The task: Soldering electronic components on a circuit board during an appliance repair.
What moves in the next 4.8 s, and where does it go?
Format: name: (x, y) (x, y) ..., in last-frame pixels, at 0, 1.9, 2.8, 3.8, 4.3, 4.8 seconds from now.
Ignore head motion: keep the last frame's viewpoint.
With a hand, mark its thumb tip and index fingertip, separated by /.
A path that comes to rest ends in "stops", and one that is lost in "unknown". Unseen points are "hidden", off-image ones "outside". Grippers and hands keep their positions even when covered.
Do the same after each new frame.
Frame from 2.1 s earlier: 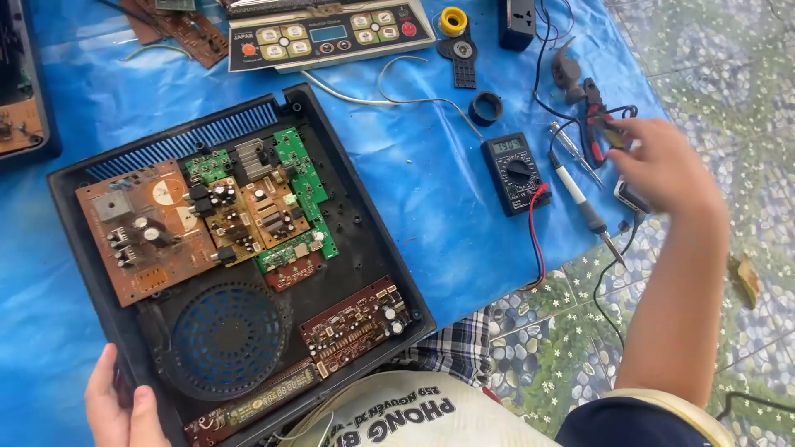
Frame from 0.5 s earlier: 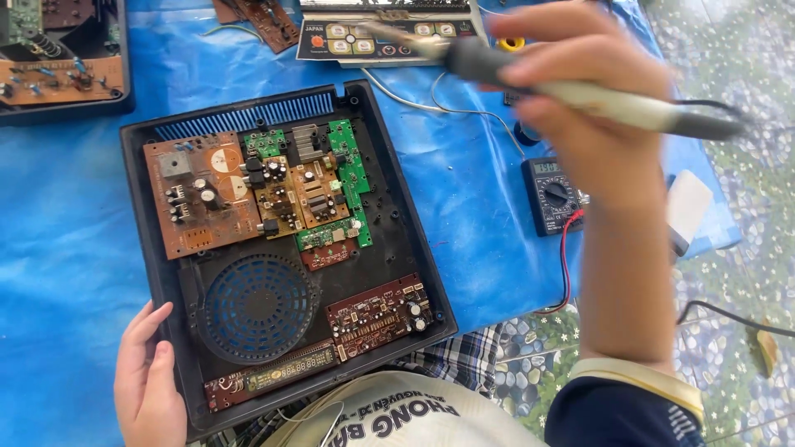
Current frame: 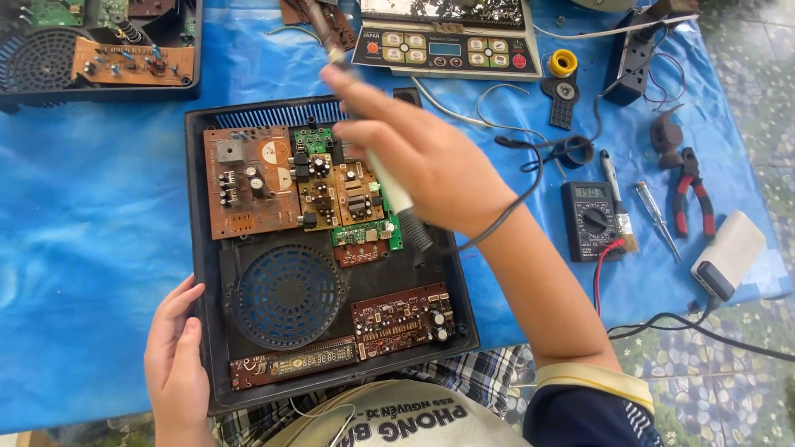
white and grey soldering iron: (373, 155) (474, 80) (418, 87) (424, 86) (420, 90) (433, 84)
right hand: (353, 153)/(343, 135) (441, 68)/(445, 40) (395, 99)/(400, 77) (406, 79)/(416, 74) (396, 82)/(411, 77) (418, 70)/(430, 70)

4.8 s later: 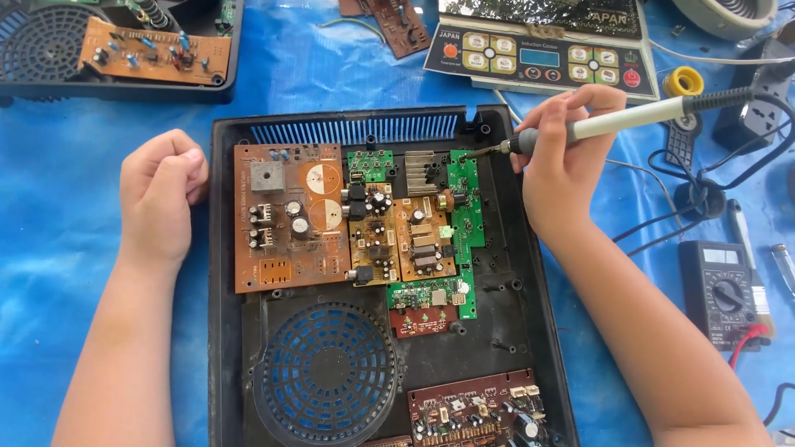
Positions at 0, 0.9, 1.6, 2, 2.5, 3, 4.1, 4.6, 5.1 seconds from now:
white and grey soldering iron: (581, 129) (580, 133) (574, 136) (574, 135) (572, 138) (571, 138) (576, 139) (576, 142) (571, 144)

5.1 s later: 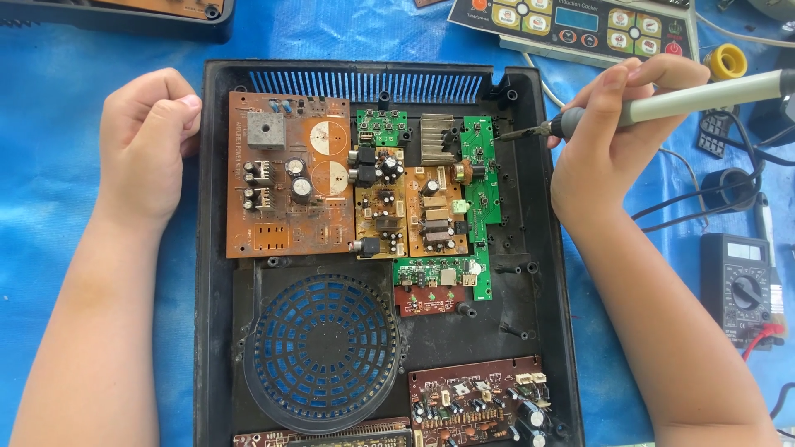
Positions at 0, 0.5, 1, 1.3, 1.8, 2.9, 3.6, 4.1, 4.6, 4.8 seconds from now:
white and grey soldering iron: (634, 112) (633, 110) (633, 109) (660, 111) (610, 120) (621, 101) (629, 90) (634, 88) (639, 90) (633, 87)
right hand: (620, 71)/(638, 70) (620, 68)/(637, 68) (620, 66)/(637, 68) (660, 69)/(667, 67) (526, 97)/(585, 71) (571, 80)/(608, 68) (577, 73)/(610, 63) stops

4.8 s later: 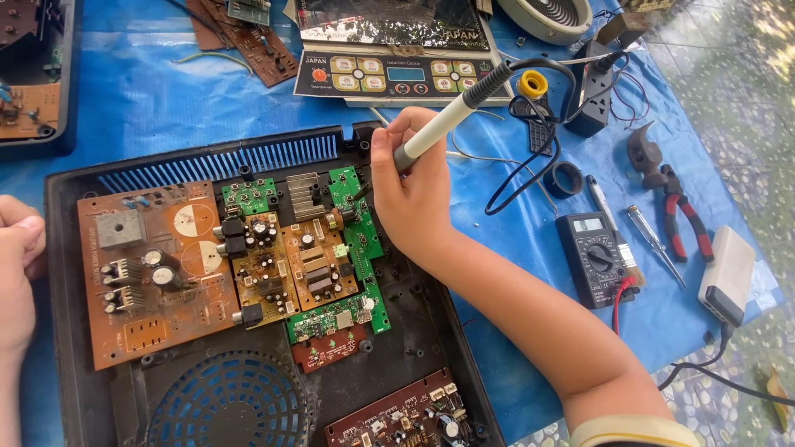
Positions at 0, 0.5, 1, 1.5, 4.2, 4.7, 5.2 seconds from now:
white and grey soldering iron: (417, 144) (403, 143) (389, 153) (382, 161) (398, 152) (384, 156) (382, 159)
left hand: (29, 222)/(41, 255) (13, 223)/(30, 247) stops
right hand: (377, 139)/(394, 129) (363, 135)/(377, 128) (354, 144)/(363, 139) (356, 147)/(358, 144) (367, 143)/(378, 131) (359, 145)/(365, 137) (359, 147)/(360, 142)

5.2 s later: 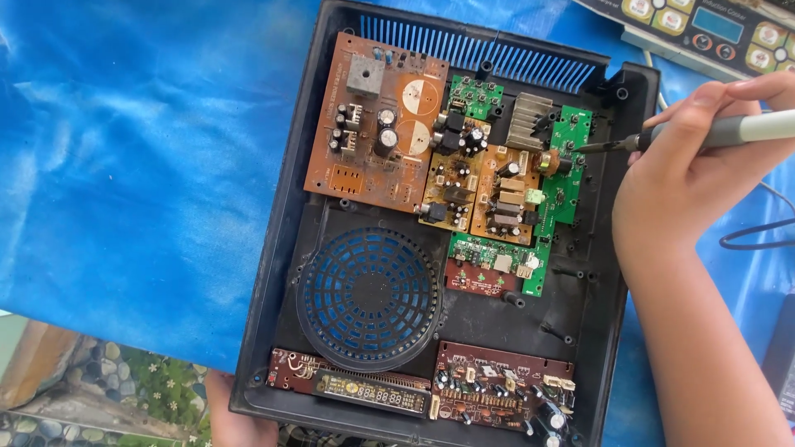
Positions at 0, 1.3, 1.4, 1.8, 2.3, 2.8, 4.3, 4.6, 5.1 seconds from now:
white and grey soldering iron: (745, 128) (728, 131) (728, 133) (751, 153) (686, 146) (686, 147) (666, 152) (661, 149) (656, 148)
dark mobile phone: hidden (227, 382) (226, 384) (228, 381) (226, 382) (215, 374) stops
right hand: (712, 96)/(734, 90) (704, 97)/(706, 97) (703, 95)/(708, 97) (745, 122)/(700, 125) (636, 116)/(667, 111) (647, 120)/(661, 108) (667, 122)/(627, 139) (642, 122)/(611, 142) (636, 124)/(635, 115)

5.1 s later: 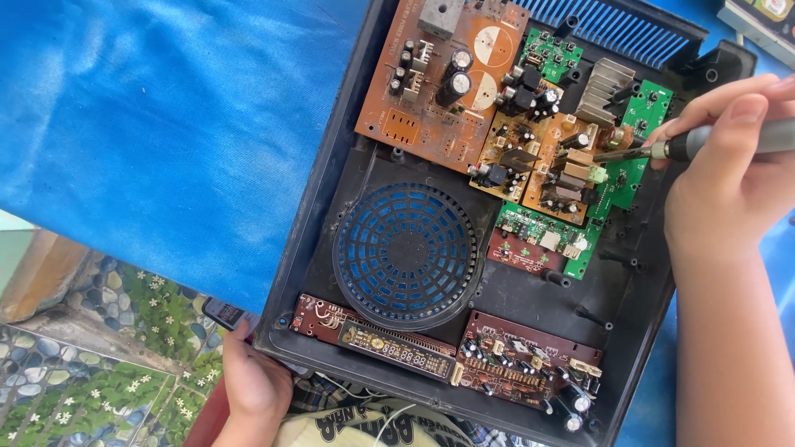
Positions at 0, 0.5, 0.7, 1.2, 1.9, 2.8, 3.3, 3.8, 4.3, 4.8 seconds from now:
white and grey soldering iron: (770, 134) outside outside outside (772, 143) (756, 156) (770, 166) (745, 172) (745, 159) (747, 156)
left hand: (242, 327)/(267, 300) (234, 329)/(263, 306) (232, 332)/(261, 312) (237, 329)/(268, 307) (255, 336)/(254, 304) (238, 326)/(268, 305) (241, 325)/(265, 301) (236, 322)/(267, 300) (233, 325)/(258, 296) (227, 328)/(255, 297)
right hand: (755, 103)/(752, 94) outside (790, 89)/outside (743, 111)/(790, 100) (755, 110)/(727, 122) (755, 122)/(736, 111) (794, 141)/(741, 146) (751, 138)/(734, 129) (708, 135)/(712, 122) (719, 129)/(718, 122)

